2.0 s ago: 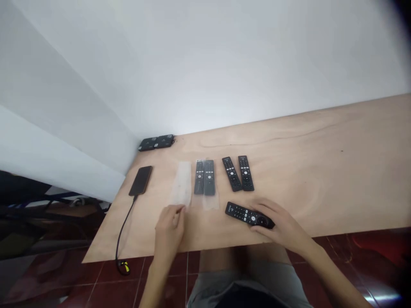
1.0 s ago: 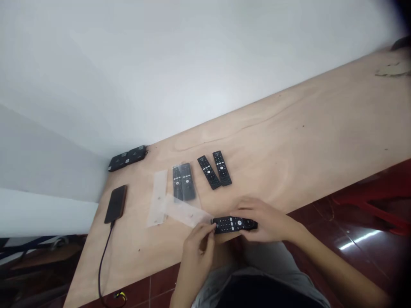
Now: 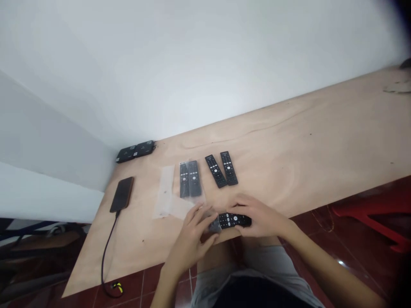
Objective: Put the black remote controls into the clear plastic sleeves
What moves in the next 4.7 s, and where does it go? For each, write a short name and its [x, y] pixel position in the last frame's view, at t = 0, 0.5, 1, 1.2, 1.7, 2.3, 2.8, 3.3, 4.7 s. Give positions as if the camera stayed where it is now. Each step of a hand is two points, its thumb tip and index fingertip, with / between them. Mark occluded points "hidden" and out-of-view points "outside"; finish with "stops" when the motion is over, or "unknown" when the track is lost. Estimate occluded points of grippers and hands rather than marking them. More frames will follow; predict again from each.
black remote control: [230, 221] [225, 219] [227, 217] [225, 217] [206, 228] [226, 220] [235, 212] [210, 199] [204, 175]
black remote control: [216, 171] [216, 171] [216, 171] [216, 171] [216, 171] [216, 171] [216, 171] [216, 171] [219, 180]
clear plastic sleeve: [195, 215] [191, 221] [195, 225] [196, 231] [209, 226] [235, 215] [239, 215] [212, 202] [205, 180]
left hand: [214, 232]/[219, 215] [213, 230]/[214, 208] [213, 227]/[215, 210] [217, 227]/[219, 210] [230, 220]/[233, 204] [229, 227]/[230, 212] [199, 202]/[200, 190] [199, 208]/[199, 195] [204, 204]/[206, 192]
right hand: [238, 228]/[223, 215] [237, 215]/[229, 201] [252, 206]/[245, 195] [248, 206]/[240, 197] [230, 212]/[228, 194] [264, 203]/[259, 192] [253, 230]/[244, 224] [219, 220]/[210, 212] [223, 204]/[220, 202]

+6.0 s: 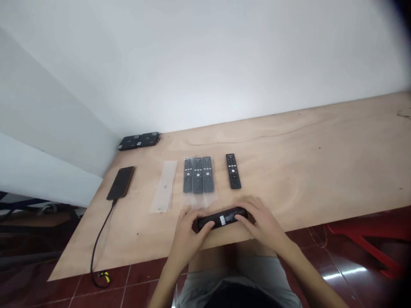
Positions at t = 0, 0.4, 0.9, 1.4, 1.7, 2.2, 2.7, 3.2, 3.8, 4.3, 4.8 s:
black remote control: [222, 219] [219, 219] [220, 219] [220, 222] [222, 220] [232, 216] [244, 211] [251, 225] [249, 225] [240, 223] [224, 219]
clear plastic sleeve: [164, 187] [164, 187] [164, 187] [164, 187] [164, 187] [165, 185] [185, 205] [194, 206] [189, 218] [189, 222] [187, 228]
left hand: [210, 221]/[209, 219] [206, 219]/[210, 213] [202, 229]/[202, 215] [211, 231]/[214, 217] [215, 229]/[219, 215] [160, 213]/[164, 211] [213, 220]/[215, 213] [221, 220]/[224, 219] [219, 223]/[220, 219] [218, 231]/[224, 217] [213, 232]/[216, 209]
right hand: [238, 213]/[233, 206] [237, 218]/[232, 208] [238, 217]/[232, 206] [237, 219]/[231, 210] [238, 221]/[231, 209] [242, 216]/[237, 212] [254, 220]/[247, 205] [260, 233]/[251, 221] [256, 233]/[248, 220] [249, 232]/[239, 216] [245, 214]/[237, 198]

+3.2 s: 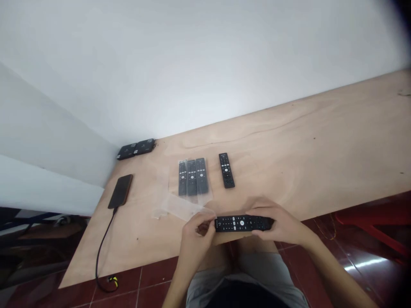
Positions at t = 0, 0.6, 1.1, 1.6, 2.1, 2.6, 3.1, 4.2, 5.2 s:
black remote control: [243, 223] [242, 223] [233, 222] [216, 220] [188, 232] [221, 219] [234, 213] [206, 172] [207, 172]
black remote control: [227, 170] [227, 170] [227, 170] [227, 170] [227, 170] [227, 170] [227, 170] [227, 170] [227, 219]
clear plastic sleeve: [187, 209] [184, 221] [183, 225] [180, 231] [191, 230] [230, 216] [237, 217] [207, 177] [209, 177]
left hand: [214, 220]/[218, 220] [212, 224]/[215, 219] [212, 232]/[217, 217] [208, 233]/[209, 210] [221, 225]/[228, 214] [213, 230]/[217, 218] [200, 209]/[203, 195] [203, 210]/[205, 198] [209, 233]/[208, 222]
right hand: [253, 231]/[243, 219] [250, 231]/[241, 219] [242, 230]/[232, 216] [238, 213]/[229, 198] [221, 220]/[214, 204] [259, 206]/[254, 199] [251, 232]/[239, 220] [215, 202]/[210, 198] [233, 223]/[227, 218]

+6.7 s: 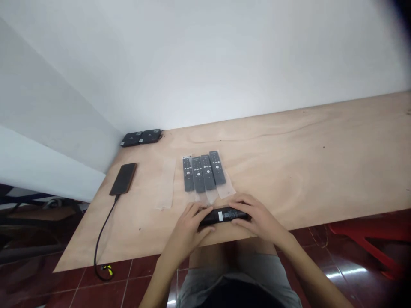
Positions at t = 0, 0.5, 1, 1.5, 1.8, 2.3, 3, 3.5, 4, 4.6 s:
black remote control: [222, 216] [220, 216] [221, 218] [228, 215] [231, 216] [247, 212] [249, 224] [242, 217] [233, 217] [219, 215]
clear plastic sleeve: [165, 183] [165, 183] [165, 183] [165, 183] [166, 184] [198, 202] [193, 214] [195, 210] [188, 224] [191, 226]
left hand: [213, 226]/[217, 208] [195, 226]/[194, 212] [213, 226]/[216, 211] [191, 215]/[198, 205] [163, 210]/[166, 206] [205, 230]/[210, 231] [219, 225]/[223, 223] [211, 231]/[227, 222] [219, 228]/[223, 210] [211, 224]/[217, 207]
right hand: [233, 220]/[226, 206] [233, 221]/[226, 206] [234, 222]/[226, 206] [236, 220]/[229, 206] [237, 213]/[232, 203] [254, 220]/[247, 207] [257, 232]/[249, 216] [249, 224]/[243, 210] [240, 223]/[232, 209] [246, 210]/[239, 196]

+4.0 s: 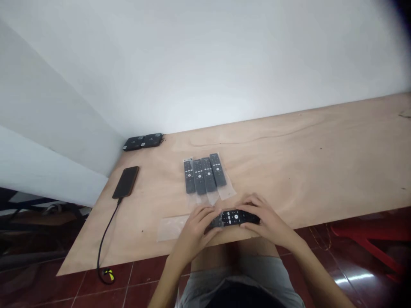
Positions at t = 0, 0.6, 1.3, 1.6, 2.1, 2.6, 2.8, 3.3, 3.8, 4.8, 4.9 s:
black remote control: [234, 218] [220, 216] [219, 219] [237, 217] [270, 201] [229, 170] [227, 169] [229, 172] stops
clear plastic sleeve: [190, 225] [193, 227] [226, 216] [246, 214] [274, 204] [231, 175] [229, 175] [232, 178] stops
left hand: [221, 229]/[224, 210] [212, 225]/[218, 208] [225, 226]/[228, 210] [230, 229]/[233, 217] [200, 208]/[203, 198] [198, 206]/[200, 197] [194, 204]/[197, 198] [196, 205]/[201, 201] [198, 207]/[198, 209] [183, 208]/[184, 196] [182, 207]/[183, 195]
right hand: [241, 224]/[233, 210] [247, 210]/[239, 197] [248, 208]/[245, 196] [268, 212]/[263, 198] [279, 216]/[274, 203] [232, 188]/[229, 172] [233, 193]/[226, 181] [233, 203]/[227, 198] [228, 208]/[227, 199] stops

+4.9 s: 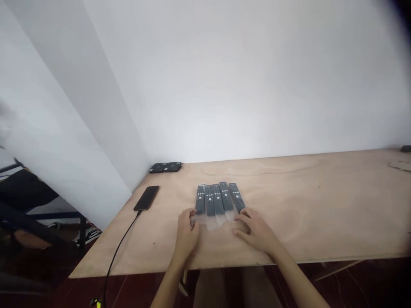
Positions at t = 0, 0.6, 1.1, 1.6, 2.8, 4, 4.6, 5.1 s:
black remote control: [200, 199] [200, 200] [208, 239] [212, 239] [214, 240] [255, 235] [250, 239] [237, 244]
clear plastic sleeve: [200, 204] [200, 205] [214, 242] [218, 240] [219, 240] [195, 236] [191, 203] [192, 203]
left hand: [194, 223]/[196, 212] [198, 223]/[205, 212] [221, 252]/[229, 239] [216, 244]/[219, 231] [213, 245]/[216, 229] [195, 233]/[197, 227] [190, 209]/[198, 208] [194, 215]/[198, 212]
right hand: [237, 230]/[235, 221] [238, 230]/[235, 221] [248, 217]/[244, 218] [246, 238]/[245, 241] unknown

